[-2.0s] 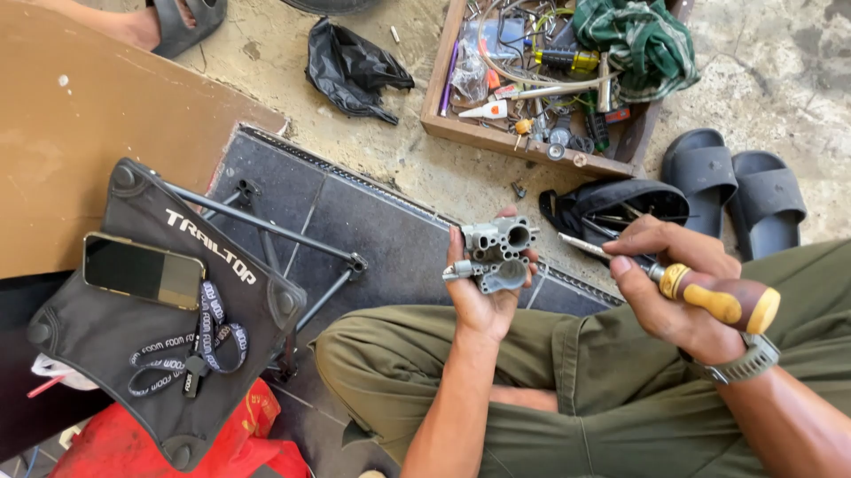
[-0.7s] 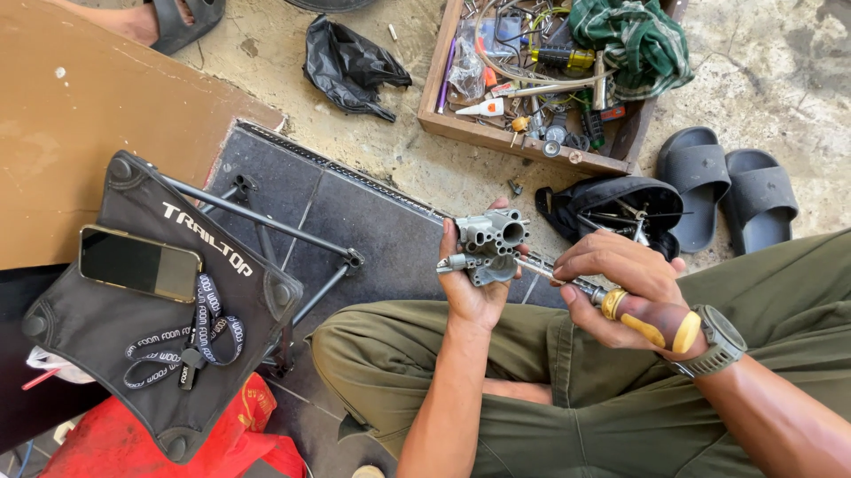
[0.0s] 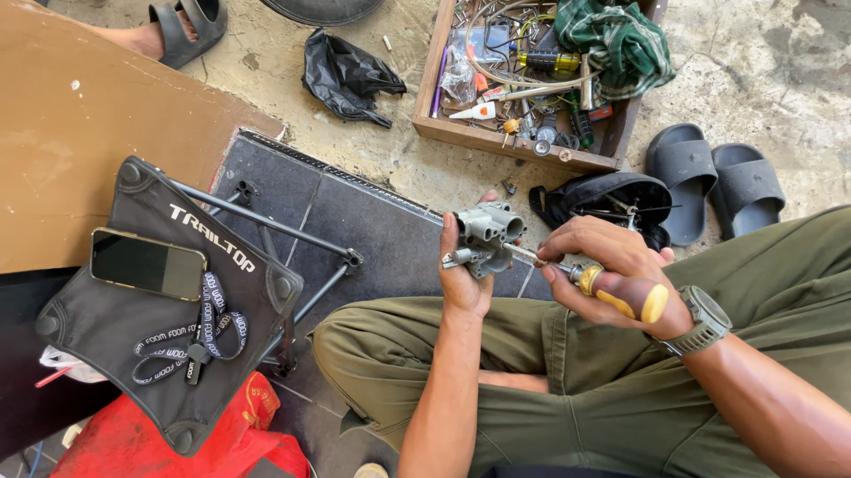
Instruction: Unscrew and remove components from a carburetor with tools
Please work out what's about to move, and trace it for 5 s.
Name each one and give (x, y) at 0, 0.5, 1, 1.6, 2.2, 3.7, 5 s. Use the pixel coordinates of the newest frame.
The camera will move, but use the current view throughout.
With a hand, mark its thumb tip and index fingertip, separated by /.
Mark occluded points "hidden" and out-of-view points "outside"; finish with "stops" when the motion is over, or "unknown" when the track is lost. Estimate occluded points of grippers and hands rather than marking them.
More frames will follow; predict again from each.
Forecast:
grey metal carburetor body: (485, 238) (496, 238) (495, 239) (465, 229) (425, 225) (448, 225) (430, 218)
screwdriver with brown and yellow handle: (592, 279) (566, 259) (554, 257) (542, 199) (489, 265) (500, 265) (504, 270)
left hand: (442, 216)/(490, 194) (453, 217)/(500, 197) (454, 213)/(506, 196) (422, 214)/(472, 192) (387, 223)/(438, 211) (404, 216)/(465, 214) (396, 221)/(447, 206)
right hand: (546, 260)/(543, 260) (528, 255)/(532, 246) (525, 255)/(528, 246) (547, 233)/(557, 220) (509, 278)/(514, 268) (512, 271)/(516, 263) (497, 272)/(498, 265)

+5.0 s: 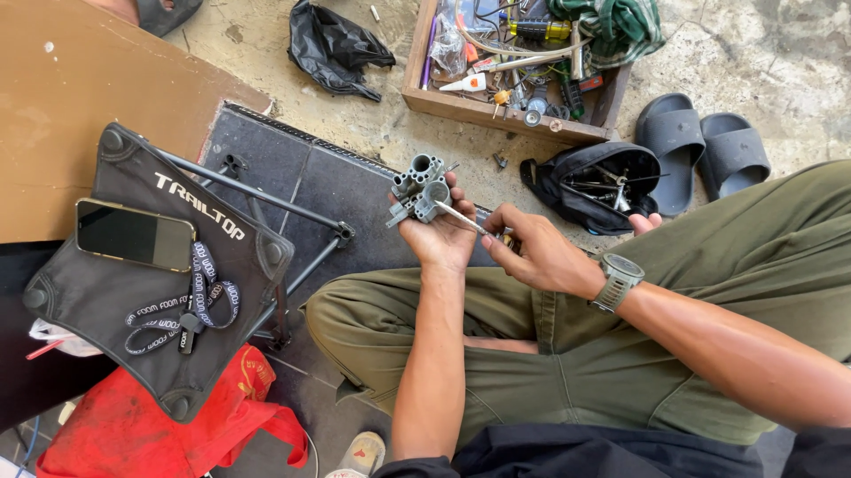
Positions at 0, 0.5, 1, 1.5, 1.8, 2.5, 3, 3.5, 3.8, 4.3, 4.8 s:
grey metal carburetor body: (422, 190) (428, 191) (444, 188) (440, 184) (438, 190) (429, 197) (433, 194) (449, 206) (463, 207) stops
screwdriver with brown and yellow handle: (495, 236) (532, 174) (639, 36) (612, 72) (596, 82) (506, 100) (501, 94) (555, 153) (582, 155) stops
small brass jet: (495, 112) (495, 112) (495, 112) (495, 112) (495, 112) (495, 112) (498, 128) (503, 159) (547, 165) stops
left hand: (387, 194)/(438, 178) (385, 185)/(436, 154) (404, 187)/(436, 150) (401, 192)/(421, 153) (407, 188)/(416, 156) (391, 187)/(409, 154) (394, 184)/(414, 151) (406, 187)/(441, 165) (421, 187)/(461, 170) (426, 190)/(456, 160) (423, 188)/(462, 166)
right hand: (488, 238)/(489, 232) (535, 181)/(529, 172) (648, 1)/outside (611, 62)/(604, 53) (591, 76)/(587, 70) (488, 123)/(513, 112) (479, 107)/(494, 100) (525, 160)/(508, 153) (558, 160)/(539, 154) stops

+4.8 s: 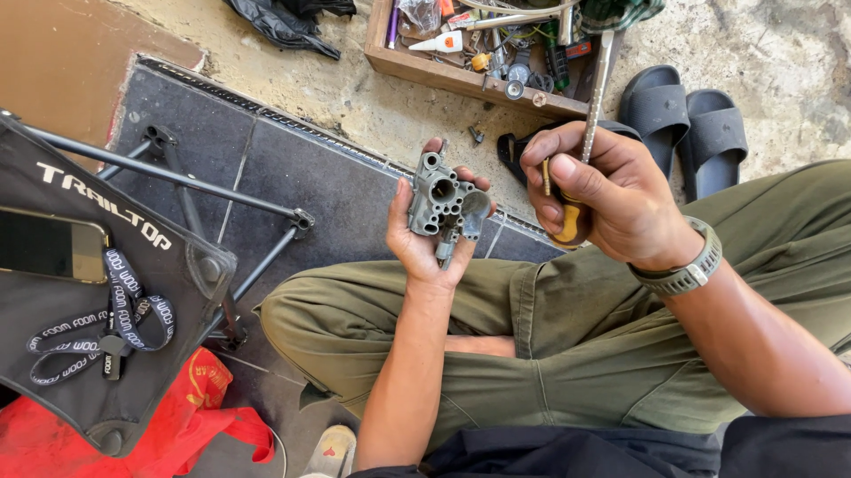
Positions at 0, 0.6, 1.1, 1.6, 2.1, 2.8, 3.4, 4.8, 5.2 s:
grey metal carburetor body: (447, 203) (453, 201) (455, 197) (455, 196) (453, 197) (452, 201) (462, 201) stops
screwdriver with brown and yellow handle: (582, 162) (537, 196) (527, 198) (519, 194) (523, 176) (608, 133) (586, 165) (569, 193) (568, 192)
small brass jet: (547, 177) (480, 200) (474, 196) hidden hidden hidden hidden hidden hidden
left hand: (395, 181)/(441, 154) (410, 179)/(446, 145) (412, 177)/(446, 144) (412, 170)/(451, 143) (408, 172)/(450, 154) (408, 178)/(449, 143) (418, 177)/(466, 147) (422, 175)/(478, 148) (421, 175)/(476, 148)
right hand: (556, 165)/(530, 157) (486, 198)/(483, 191) (484, 198)/(481, 194) (484, 202)/(474, 178) (490, 185)/(485, 165) (608, 135)/(554, 101) (545, 183)/(528, 171) (521, 212)/(509, 206) (520, 212)/(508, 206)

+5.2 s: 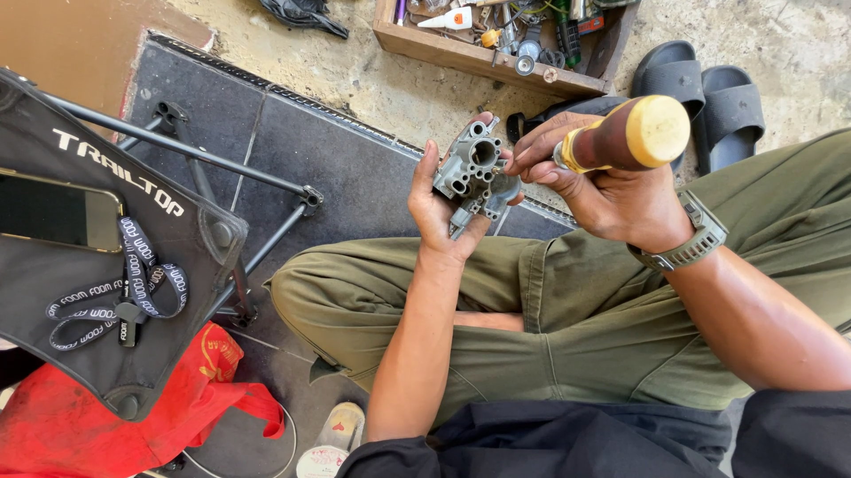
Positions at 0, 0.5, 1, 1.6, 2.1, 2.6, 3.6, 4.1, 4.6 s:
screwdriver with brown and yellow handle: (582, 149) (569, 158) (587, 149) (573, 137) (573, 142) (565, 142) (562, 139) (563, 143) (574, 143)
right hand: (533, 170)/(520, 167) (522, 175)/(513, 168) (520, 168)/(513, 154) (524, 160)/(516, 154) (516, 163)/(530, 148) (512, 170)/(513, 155) (526, 159)/(517, 142) (513, 159)/(525, 158) (531, 160)/(521, 141)

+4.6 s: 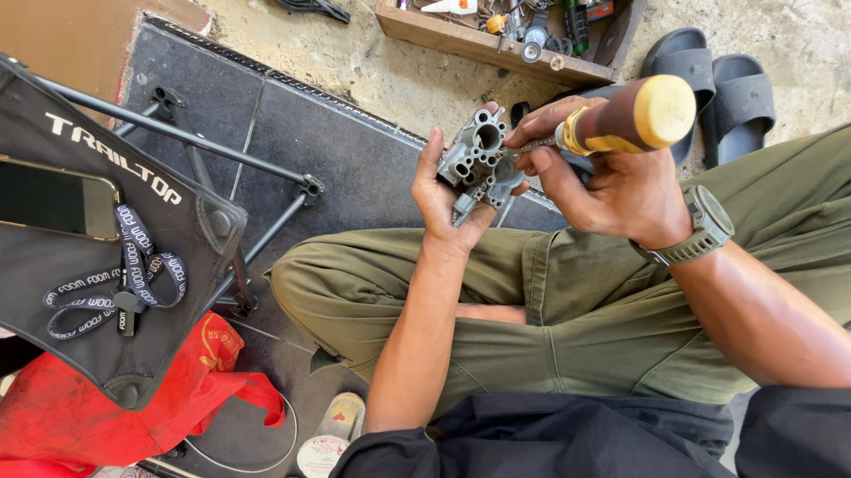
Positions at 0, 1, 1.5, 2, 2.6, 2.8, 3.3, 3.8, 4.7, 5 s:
screwdriver with brown and yellow handle: (585, 131) (577, 119) (569, 134) (576, 127) (562, 123) (567, 123) (566, 121) (568, 124) (575, 134) (578, 134)
left hand: (436, 130)/(493, 107) (438, 130)/(496, 108) (440, 131)/(496, 109) (438, 130)/(495, 110) (438, 129)/(495, 110) (439, 129)/(495, 109) (439, 130)/(495, 109) (443, 131)/(497, 111) (439, 132)/(491, 133) (437, 138)/(479, 117)
right hand: (539, 150)/(529, 129) (535, 144)/(529, 156) (524, 155)/(560, 131) (527, 144)/(532, 138) (529, 145)/(527, 143) (524, 144)/(522, 146) (525, 138)/(522, 148) (528, 138)/(523, 150) (531, 148)/(538, 143) (531, 142)/(540, 142)

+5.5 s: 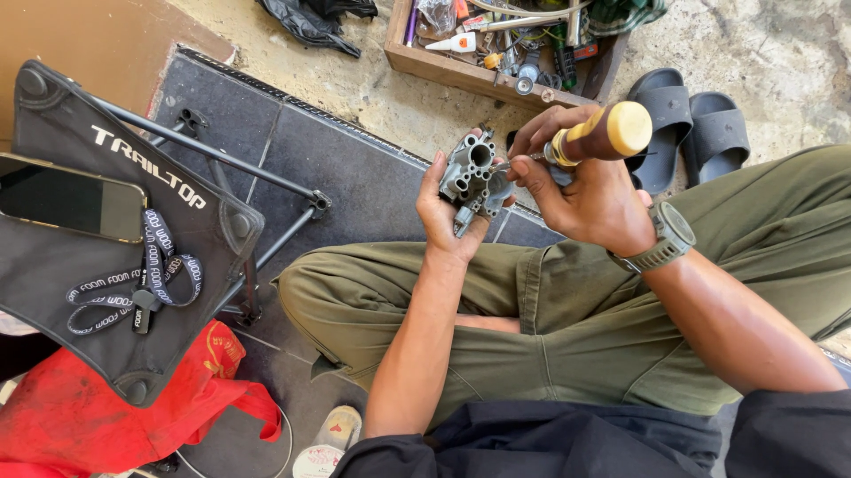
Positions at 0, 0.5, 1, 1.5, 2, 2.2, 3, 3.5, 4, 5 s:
grey metal carburetor body: (476, 177) (473, 175) (467, 177) (463, 175) (426, 158) (424, 163) (425, 164) (425, 164) (427, 168) (418, 166)
screwdriver with brown and yellow handle: (569, 146) (567, 140) (568, 149) (572, 154) (561, 148) (554, 172) (556, 176) (555, 174) (557, 176) (545, 181)
left hand: (437, 151)/(482, 144) (438, 154)/(474, 133) (433, 158)/(464, 135) (429, 157)/(452, 126) (409, 159)/(400, 112) (402, 155)/(396, 114) (404, 156)/(397, 114) (405, 154)/(397, 114) (409, 157)/(401, 118) (396, 150)/(385, 113)
right hand: (514, 162)/(529, 155) (545, 156)/(547, 131) (532, 155)/(553, 176) (543, 164)/(584, 134) (564, 175)/(588, 130) (555, 195)/(551, 154) (555, 191)/(550, 162) (558, 190)/(551, 163) (559, 191)/(552, 159) (551, 182)/(550, 173)

